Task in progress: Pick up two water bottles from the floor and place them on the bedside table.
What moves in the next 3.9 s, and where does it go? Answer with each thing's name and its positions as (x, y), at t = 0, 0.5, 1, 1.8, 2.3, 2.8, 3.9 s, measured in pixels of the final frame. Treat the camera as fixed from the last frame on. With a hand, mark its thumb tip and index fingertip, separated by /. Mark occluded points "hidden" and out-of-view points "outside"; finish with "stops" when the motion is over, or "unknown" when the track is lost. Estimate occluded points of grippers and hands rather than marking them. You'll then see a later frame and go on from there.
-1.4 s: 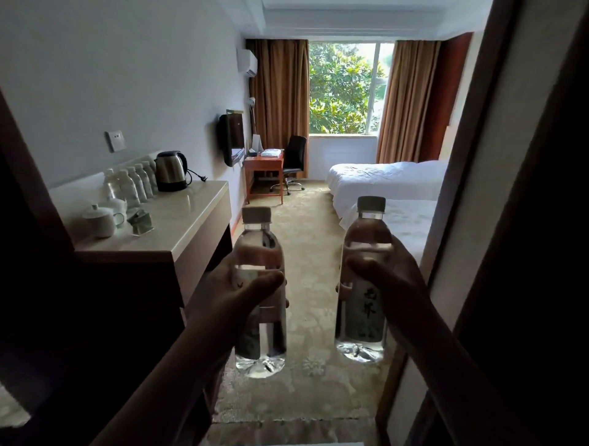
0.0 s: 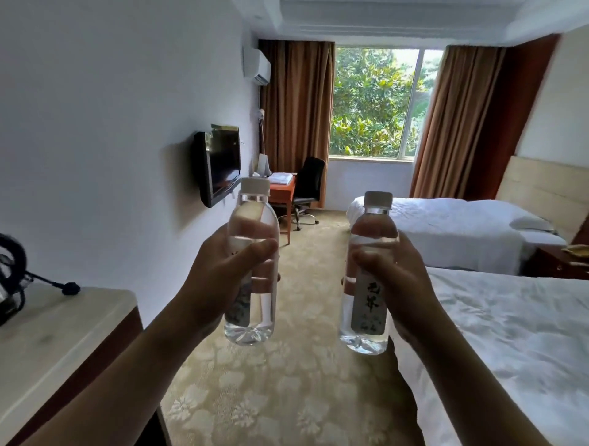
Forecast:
clear water bottle with white cap: (251, 265) (300, 179) (321, 163) (310, 147) (320, 142) (351, 140) (433, 145)
clear water bottle with white cap: (370, 275) (348, 190) (353, 165) (332, 148) (336, 145) (367, 143) (444, 150)
left hand: (273, 240)/(274, 232) (309, 173)/(309, 165) (327, 157)/(324, 155) (314, 143)/(314, 142) (323, 138)/(323, 139) (354, 137)/(355, 136) (435, 142)/(440, 142)
right hand: (354, 254)/(354, 231) (339, 183)/(344, 173) (348, 160)/(349, 154) (329, 145)/(330, 142) (333, 141)/(335, 138) (365, 140)/(369, 138) (443, 147)/(452, 146)

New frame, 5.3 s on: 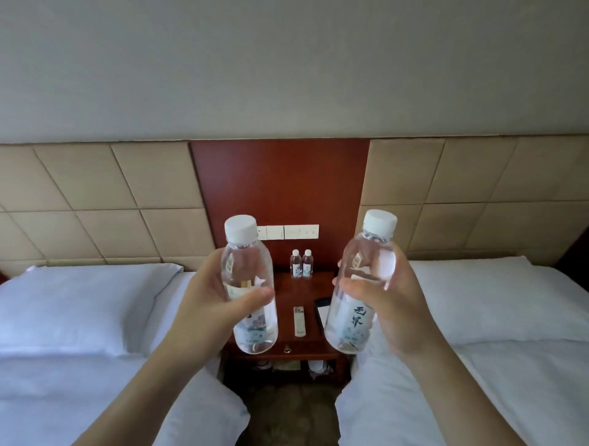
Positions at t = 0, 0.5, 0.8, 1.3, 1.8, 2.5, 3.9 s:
clear water bottle with white cap: (249, 289) (271, 226) (277, 236) (283, 266) (282, 272) (282, 265) (282, 268)
clear water bottle with white cap: (362, 284) (324, 221) (317, 231) (321, 271) (323, 275) (323, 269) (323, 267)
left hand: (269, 296)/(261, 262) (281, 228)/(272, 218) (285, 242)/(278, 230) (290, 271)/(283, 262) (287, 280)/(281, 268) (288, 274)/(283, 265) (286, 278)/(284, 265)
right hand: (342, 283)/(350, 246) (315, 226)/(320, 211) (309, 234)/(316, 227) (315, 276)/(320, 266) (315, 284)/(317, 273) (315, 280)/(316, 273) (314, 277)/(316, 272)

